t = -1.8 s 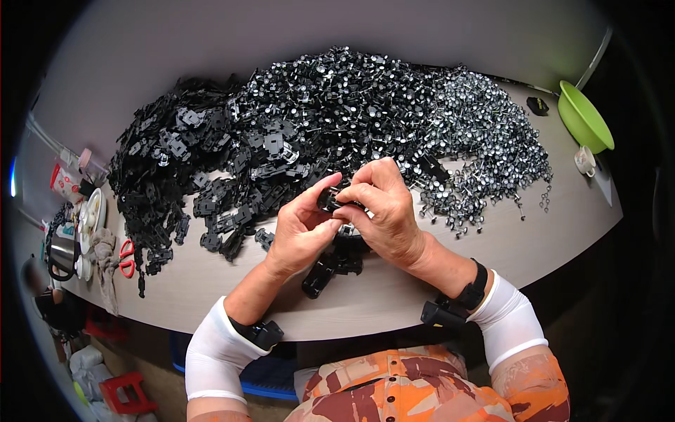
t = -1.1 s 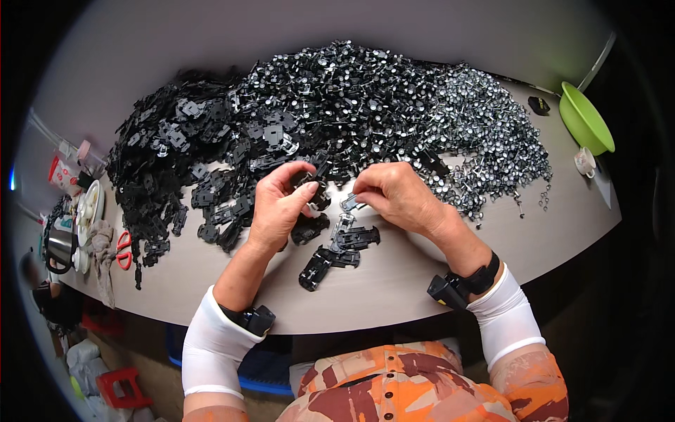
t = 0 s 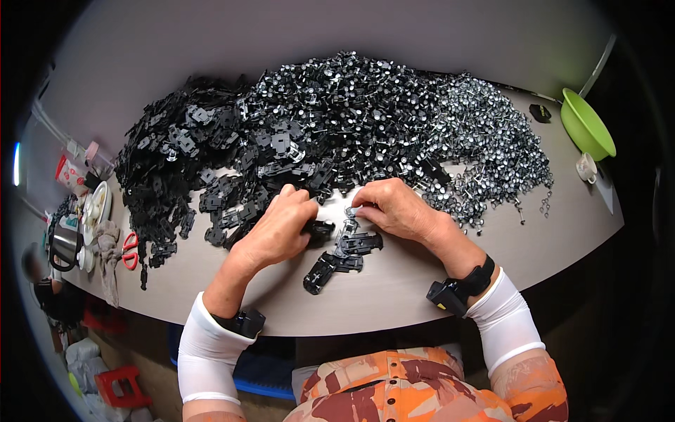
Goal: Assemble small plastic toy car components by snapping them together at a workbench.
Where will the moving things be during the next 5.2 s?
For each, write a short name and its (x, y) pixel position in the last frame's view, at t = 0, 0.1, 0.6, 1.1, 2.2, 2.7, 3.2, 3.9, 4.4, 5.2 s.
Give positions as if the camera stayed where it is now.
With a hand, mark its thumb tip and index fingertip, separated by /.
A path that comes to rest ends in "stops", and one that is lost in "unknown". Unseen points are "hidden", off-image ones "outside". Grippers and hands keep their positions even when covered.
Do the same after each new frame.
black toy car chassis with wheels: (320, 273) (320, 273) (320, 273) (320, 273) (319, 269) (247, 284) hidden hidden hidden hidden
black toy car chassis: (319, 229) (310, 222) (318, 217) (324, 212) (308, 218) (308, 218) (308, 218) (308, 218) (308, 218) hidden
black toy car chassis: (271, 237) (271, 237) (271, 237) (271, 237) (271, 237) (271, 237) (271, 237) (283, 229) (289, 211) (346, 202)
left hand: (305, 233)/(305, 216) (293, 209)/(293, 199) (305, 216)/(303, 216) (319, 220)/(307, 212) (318, 282)/(311, 260) (236, 278)/(249, 274) (205, 331)/(214, 336) (284, 241)/(271, 227) (287, 220)/(293, 206) (342, 207)/(350, 202)
right hand: (361, 211)/(359, 204) (360, 210)/(358, 204) (362, 203)/(361, 198) (360, 202)/(359, 199) (374, 181)/(374, 179) (369, 183)/(368, 182) (367, 192)/(365, 189) (388, 170)/(387, 168) (412, 203)/(414, 198) (362, 211)/(359, 185)

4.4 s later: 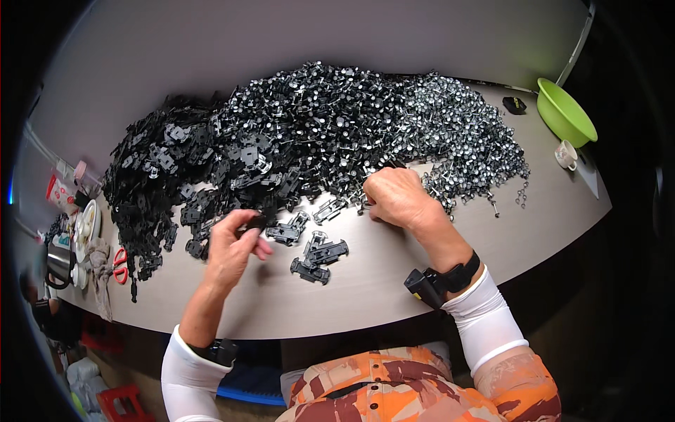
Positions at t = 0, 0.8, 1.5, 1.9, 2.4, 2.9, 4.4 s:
black toy car chassis: (256, 223) (307, 211) (303, 210) (296, 200) (291, 202) (296, 209) (299, 197)
left hand: (258, 231)/(263, 218) (308, 216)/(315, 210) (300, 215)/(307, 208) (294, 206)/(297, 191) (290, 206)/(292, 195) (294, 209)/(295, 192) (288, 201)/(292, 196)
right hand: (378, 206)/(380, 202) (325, 218)/(320, 194) (312, 222)/(307, 197) (312, 209)/(308, 188) (356, 199)/(356, 197) (405, 149)/(404, 148) (345, 185)/(345, 179)

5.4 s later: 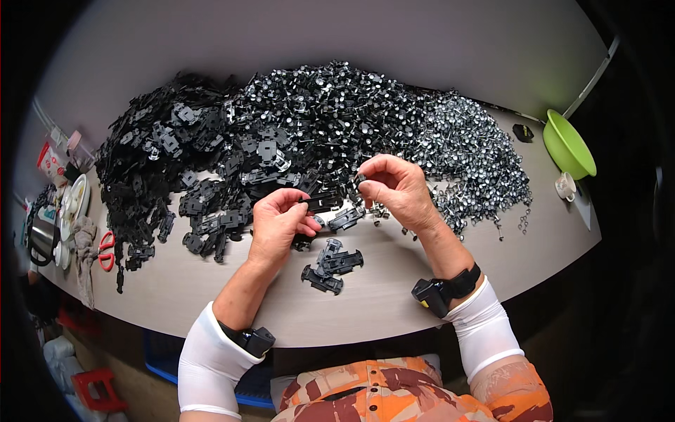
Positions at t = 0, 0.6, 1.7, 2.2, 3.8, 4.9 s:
black toy car chassis: (320, 202) (321, 202) (327, 209) (327, 215) (325, 218) hidden
metal axle with two wheels: (361, 180) (347, 203) (334, 204) hidden hidden hidden
left hand: (305, 202)/(308, 197) (304, 200)/(308, 196) (317, 208)/(319, 204) (317, 211)/(322, 210) (325, 218)/(328, 210) (325, 213)/(324, 201)
right hand: (362, 188)/(361, 180) (349, 197)/(356, 210) (345, 210)/(345, 206) (344, 215)/(345, 215) (340, 209)/(336, 206) (333, 226)/(337, 214)

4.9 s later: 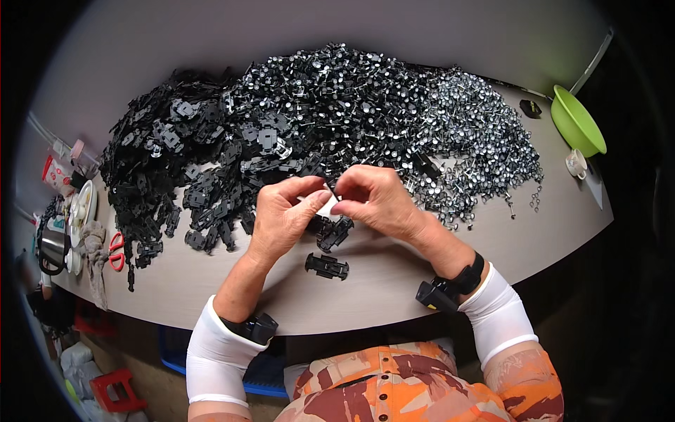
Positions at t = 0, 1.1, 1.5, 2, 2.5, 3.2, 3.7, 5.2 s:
black toy car chassis: hidden (329, 200) (329, 200) (329, 198) (323, 178) (330, 179) (339, 185) (313, 171)
metal axle with two wheels: hidden hidden hidden hidden (361, 162) (356, 174) (353, 183) (323, 175)
left hand: (327, 195)/(326, 183) (324, 201)/(330, 198) (321, 202)/(329, 199) (320, 199)/(329, 191) (318, 180)/(323, 177) (325, 180)/(331, 178) (332, 186)/(338, 180) (307, 165)/(311, 152)
right hand: (336, 208)/(340, 196) (351, 203)/(325, 164) (351, 195)/(319, 156) (350, 194)/(325, 162) (373, 161)/(372, 162) (387, 180)/(386, 179) (355, 190)/(353, 165) (380, 173)/(371, 178)

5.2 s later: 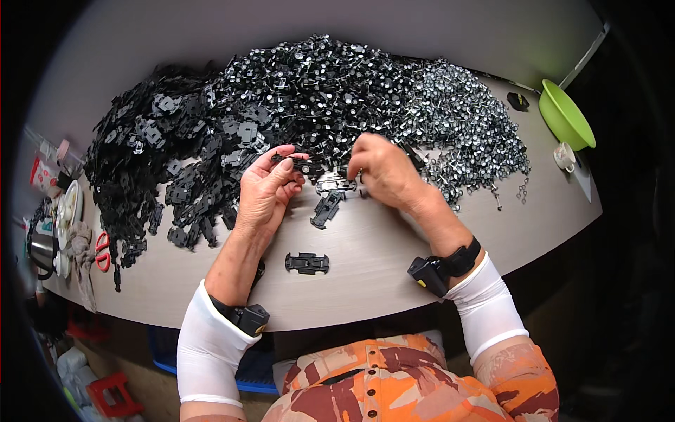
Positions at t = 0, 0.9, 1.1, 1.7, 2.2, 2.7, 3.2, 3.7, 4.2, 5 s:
black toy car chassis: (295, 165) (310, 168) (312, 174) (306, 163) (298, 163) (254, 198) (276, 204) (287, 163) (307, 173) (308, 176)
left hand: (289, 158)/(293, 146) (310, 173)/(314, 154) (310, 171)/(316, 152) (303, 157)/(312, 142) (293, 160)/(301, 145) (250, 196)/(264, 176) (270, 206)/(282, 184) (281, 158)/(290, 141) (306, 185)/(307, 158) (308, 192)/(305, 154)
right hand: (363, 165)/(354, 170) (342, 169)/(342, 168) (333, 171)/(331, 169) (342, 175)/(337, 171) (357, 321)/(344, 307) (350, 337)/(349, 332) (328, 140)/(330, 134) (336, 186)/(327, 180) (328, 171)/(327, 162) (326, 179)/(329, 173)

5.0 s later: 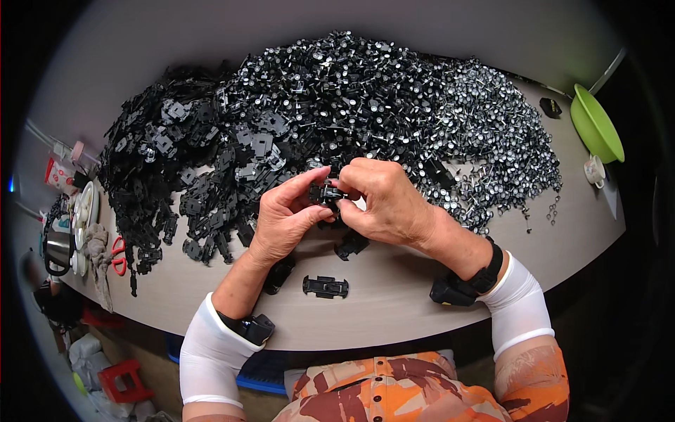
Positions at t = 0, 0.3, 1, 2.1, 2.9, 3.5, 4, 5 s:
black toy car chassis: (326, 287) (326, 287) (326, 287) (320, 291) (314, 271) stops
black toy car chassis: (351, 244) (351, 244) (351, 244) (311, 269) (345, 229) (338, 209) (340, 209) (328, 195)
left hand: (329, 211)/(326, 168) (331, 210)/(328, 166) (312, 189)/(311, 175) (300, 262)/(299, 244) (334, 228)/(333, 217) (332, 207)/(333, 203) (329, 205)/(330, 201) (329, 202)/(335, 183)
right hand: (347, 199)/(351, 192) (344, 201)/(347, 194) (350, 176)/(349, 166) (341, 283)/(341, 268) (357, 220)/(363, 219) (359, 200)/(360, 198) (397, 198)/(389, 194) (346, 204)/(341, 181)

